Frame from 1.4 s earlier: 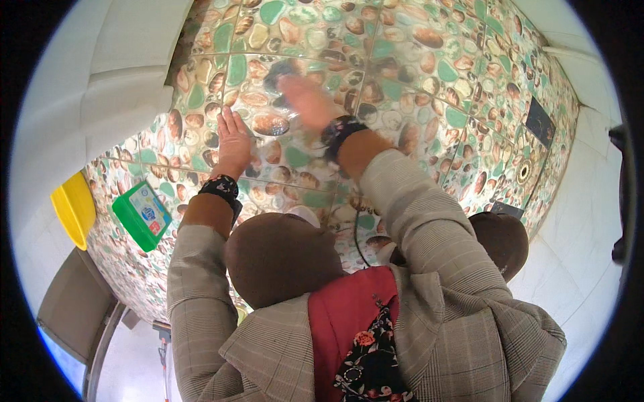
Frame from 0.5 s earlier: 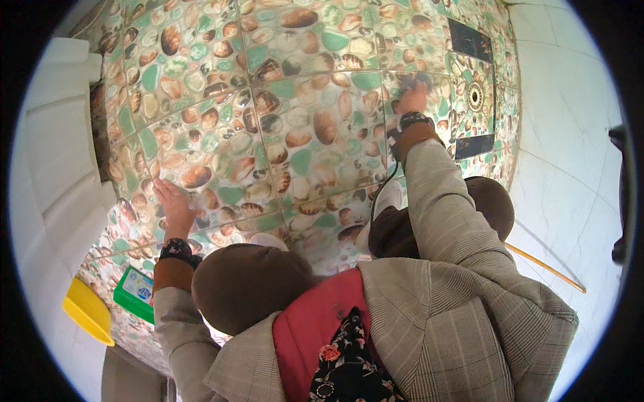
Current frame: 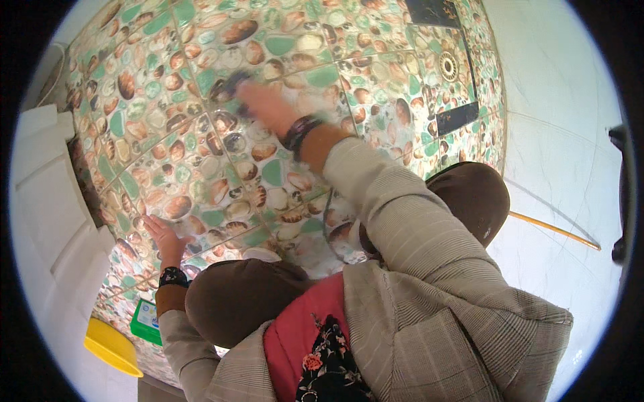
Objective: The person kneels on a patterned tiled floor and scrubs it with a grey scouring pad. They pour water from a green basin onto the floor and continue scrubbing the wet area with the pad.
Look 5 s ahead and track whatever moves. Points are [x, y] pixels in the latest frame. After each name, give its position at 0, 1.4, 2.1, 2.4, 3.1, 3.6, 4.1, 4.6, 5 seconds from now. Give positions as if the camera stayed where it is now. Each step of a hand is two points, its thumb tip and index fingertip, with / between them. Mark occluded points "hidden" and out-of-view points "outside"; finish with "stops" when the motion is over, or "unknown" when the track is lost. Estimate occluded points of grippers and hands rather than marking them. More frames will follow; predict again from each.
grey scouring pad: [235, 85] [419, 134] [210, 132] [210, 115] [172, 99] [108, 196] [142, 129] [205, 80] [102, 190]
left hand: [191, 241]/[151, 217] [185, 240]/[150, 217] [190, 224]/[156, 202] [245, 137]/[227, 115] [201, 121]/[193, 113] [133, 171]/[125, 174] [165, 145]/[156, 130] [224, 108]/[219, 90] [128, 177]/[121, 176]
right hand: [256, 108]/[247, 96] [394, 125]/[405, 125] [226, 136]/[221, 112] [321, 133]/[323, 116] [321, 128]/[328, 108] [322, 132]/[327, 110] [320, 136]/[324, 112] [320, 139]/[324, 116] [322, 135]/[328, 112]

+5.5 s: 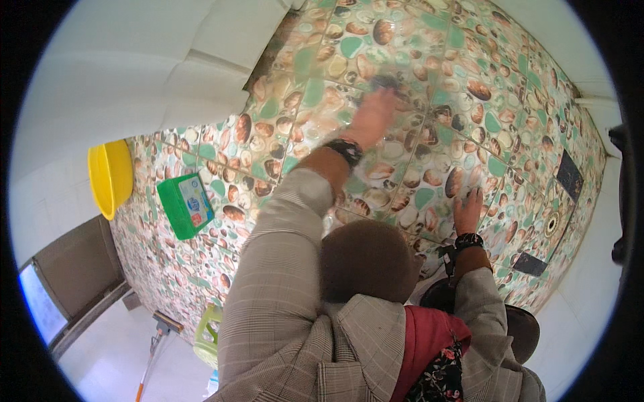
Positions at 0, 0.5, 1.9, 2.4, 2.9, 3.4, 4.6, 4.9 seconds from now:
grey scouring pad: [384, 86] [352, 70] [336, 83] [303, 50] [329, 47] [341, 77] [337, 155] [298, 131]
left hand: [383, 109]/[385, 90] [361, 99]/[361, 85] [344, 112]/[342, 90] [320, 74]/[317, 54] [337, 70]/[341, 53] [341, 100]/[346, 85] [344, 187]/[341, 164] [329, 148]/[313, 132]
right hand: [458, 200]/[475, 188] [458, 201]/[475, 188] [458, 203]/[475, 190] [458, 203]/[475, 189] [456, 203]/[473, 190] [452, 201]/[469, 188] [466, 185]/[482, 176] [473, 177]/[489, 173]

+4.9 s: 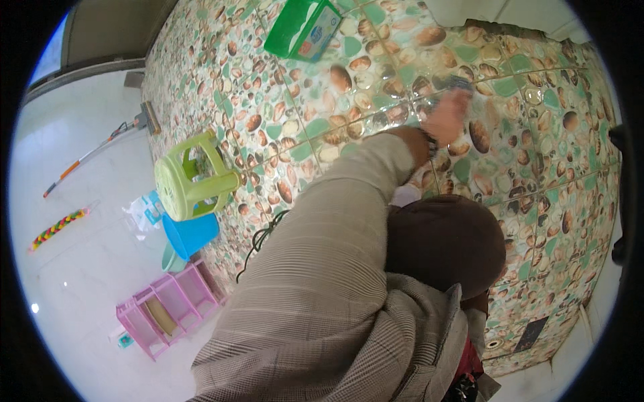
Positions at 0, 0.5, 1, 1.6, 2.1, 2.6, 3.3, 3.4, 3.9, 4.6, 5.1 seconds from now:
grey scouring pad: [459, 88] [458, 94] [448, 118] [384, 106] [376, 99] [393, 75] [500, 46] [505, 50] [520, 47] [509, 54] [519, 50]
left hand: [465, 126]/[467, 102] [459, 131]/[467, 110] [439, 144]/[449, 128] [389, 129]/[384, 112] [393, 125]/[389, 114] [413, 108]/[408, 84] [501, 74]/[507, 58] [500, 80]/[510, 65] [514, 69]/[523, 59] [497, 71]/[509, 65] [523, 79]/[526, 72]
right hand: [495, 255]/[503, 265] [495, 259]/[502, 268] [497, 255]/[503, 265] [497, 254]/[504, 264] [498, 261]/[506, 270] [493, 255]/[502, 264] [482, 257]/[497, 265] stops

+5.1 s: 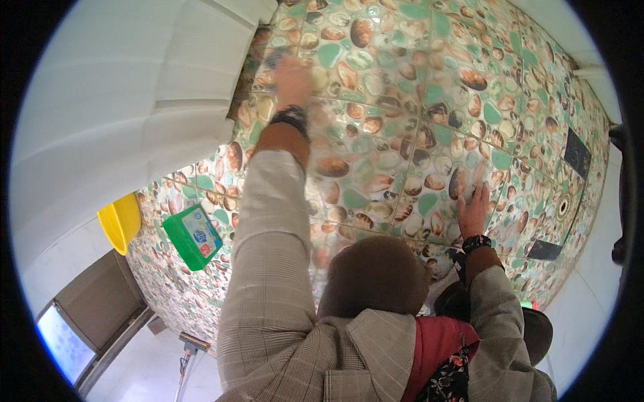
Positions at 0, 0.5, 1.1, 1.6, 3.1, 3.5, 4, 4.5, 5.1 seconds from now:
grey scouring pad: [279, 60] [317, 49] [455, 131] [397, 116] [539, 153] [419, 117] [507, 131] [481, 131] [456, 186]
left hand: [308, 69]/[304, 60] [331, 76]/[329, 63] [440, 143]/[451, 136] [408, 151]/[405, 122] [313, 177]/[310, 164] [312, 174]/[302, 145] [319, 175]/[310, 141] [325, 178]/[314, 146] [364, 230]/[348, 195]
right hand: [462, 199]/[482, 184] [462, 200]/[481, 184] [460, 200]/[477, 184] [454, 190]/[473, 178] [522, 155]/[528, 151] [426, 140]/[428, 124] [483, 139]/[497, 131] [462, 156]/[465, 141] [453, 189]/[450, 179]

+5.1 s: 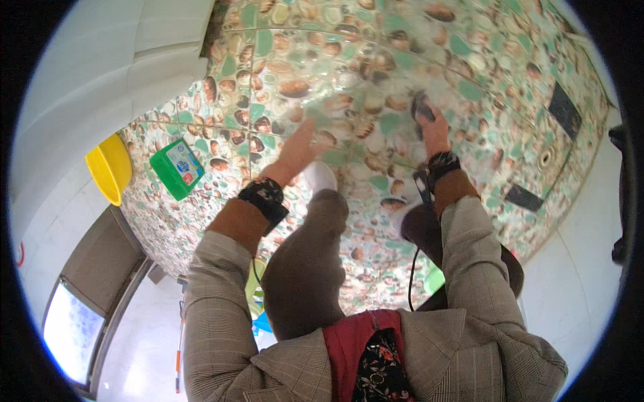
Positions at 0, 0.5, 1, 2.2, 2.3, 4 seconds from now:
grey scouring pad: [422, 111] [440, 160] [494, 303] [441, 352] [441, 349] [443, 324]
light green plastic basin: [436, 278] [436, 278] [436, 278] [436, 278] [436, 278] [442, 235]
left hand: [326, 146]/[312, 114] [392, 158]/[394, 135] [388, 255]/[381, 236] [477, 307]/[470, 304] [473, 306]/[468, 300] [423, 246]/[426, 242]
right hand: [417, 112]/[416, 103] [482, 170]/[449, 135] [504, 313]/[503, 293] [440, 360]/[445, 350] [440, 357]/[445, 346] [446, 332]/[446, 324]

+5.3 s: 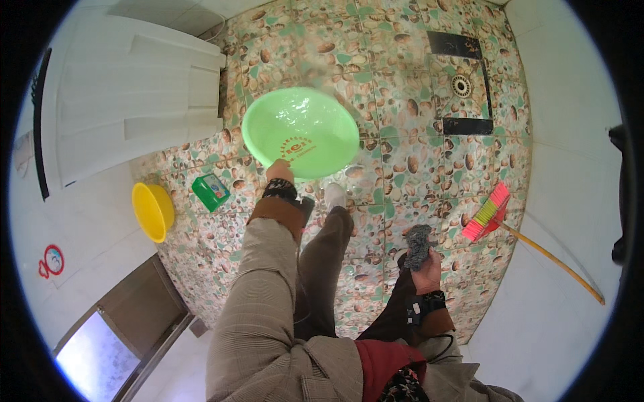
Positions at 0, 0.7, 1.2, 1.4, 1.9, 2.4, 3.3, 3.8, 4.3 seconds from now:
grey scouring pad: [418, 246] [401, 232] [394, 248] [393, 253] [377, 252] [364, 252] [403, 251] [380, 247] [387, 248]
light green plastic basin: [300, 134] [269, 204] [260, 250] [258, 227] [247, 184] [234, 256] [306, 130] [243, 201] [238, 265]
left hand: [285, 169]/[286, 164] [274, 253]/[270, 245] [270, 282]/[268, 278] [263, 253]/[263, 256] [263, 235]/[256, 226] [253, 293]/[246, 286] [292, 191]/[287, 180] [251, 251]/[247, 243] [239, 283]/[237, 279]
right hand: [433, 249]/[425, 237] [417, 230]/[408, 218] [407, 245]/[397, 236] [405, 251]/[397, 241] [391, 251]/[383, 240] [379, 250]/[370, 238] [418, 253]/[410, 242] [397, 247]/[387, 236] [401, 246]/[393, 234]

